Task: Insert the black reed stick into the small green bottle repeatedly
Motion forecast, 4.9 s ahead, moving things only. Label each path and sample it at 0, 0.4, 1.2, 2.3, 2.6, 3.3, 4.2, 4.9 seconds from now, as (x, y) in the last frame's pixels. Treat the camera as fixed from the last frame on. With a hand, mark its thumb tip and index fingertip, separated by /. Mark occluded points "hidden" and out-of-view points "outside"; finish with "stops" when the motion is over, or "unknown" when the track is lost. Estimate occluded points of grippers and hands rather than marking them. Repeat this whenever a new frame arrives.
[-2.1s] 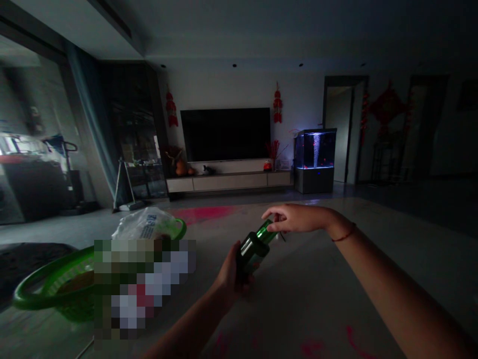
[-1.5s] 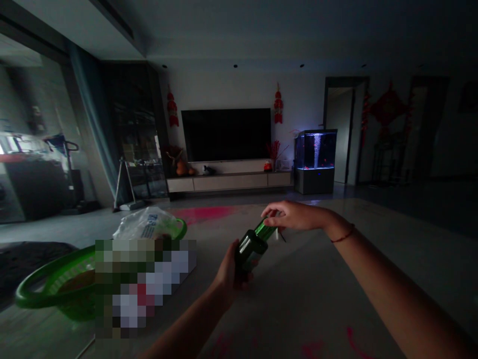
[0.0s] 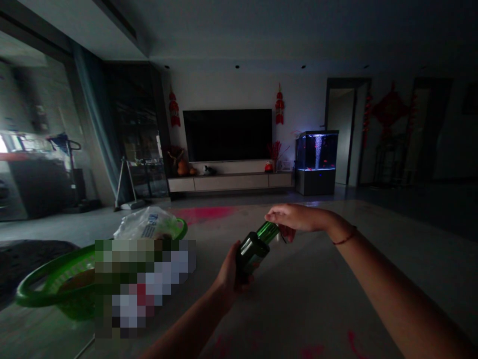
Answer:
right hand: (265, 218)/(269, 227) (272, 234)/(264, 222) (271, 237)/(263, 223) (267, 230)/(265, 222) (275, 236)/(264, 220) (268, 231)/(267, 226) (267, 224)/(266, 223) (270, 234)/(261, 217)

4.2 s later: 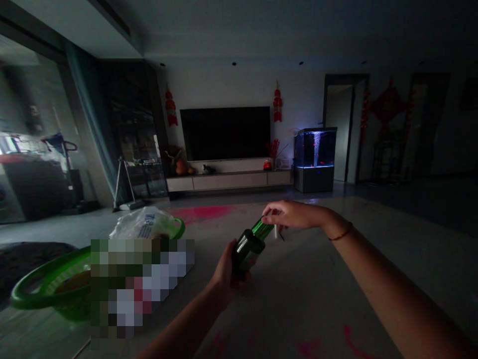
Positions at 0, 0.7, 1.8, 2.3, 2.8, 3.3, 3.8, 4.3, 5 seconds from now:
right hand: (263, 222)/(263, 221) (267, 232)/(258, 215) (264, 223)/(264, 222) (262, 220)/(257, 205) (270, 233)/(258, 220) (263, 222)/(263, 223) (266, 228)/(260, 219) (268, 231)/(262, 225) (271, 234)/(264, 225)

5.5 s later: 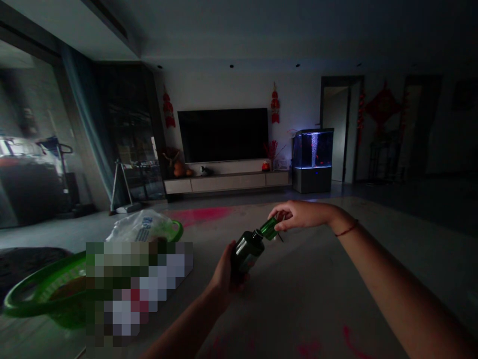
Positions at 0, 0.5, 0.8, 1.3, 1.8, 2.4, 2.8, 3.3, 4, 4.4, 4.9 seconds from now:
small green bottle: (246, 253) (247, 253) (247, 253) (246, 253) (247, 253) (247, 253) (247, 252) (247, 252) (248, 249) (266, 240) (268, 245)
green bottle cap: (270, 228) (291, 241) (296, 243) (300, 246) (303, 238) (315, 239) stops
right hand: (276, 231)/(269, 223) (295, 245)/(289, 237) (305, 248)/(297, 239) (306, 256)/(301, 243) (298, 239)/(293, 231) (311, 236)/(315, 238) (303, 233)/(302, 224) (274, 244)/(259, 219) (258, 254)/(247, 231) (268, 241)/(260, 224) (273, 245)/(262, 227)

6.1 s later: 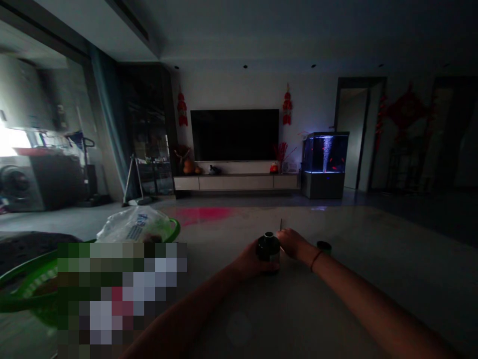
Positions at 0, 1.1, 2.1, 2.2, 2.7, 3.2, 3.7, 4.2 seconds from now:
short white stick: hidden (274, 217) (269, 230) stops
left hand: (278, 269)/(274, 244) (272, 277)/(271, 245) stops
right hand: (281, 243)/(277, 246) (276, 204)/(278, 201) (271, 229)/(269, 230) (270, 229)/(269, 230) (271, 232)/(271, 232) (269, 233)/(270, 231) (269, 231)/(267, 231) (269, 229)/(272, 232)

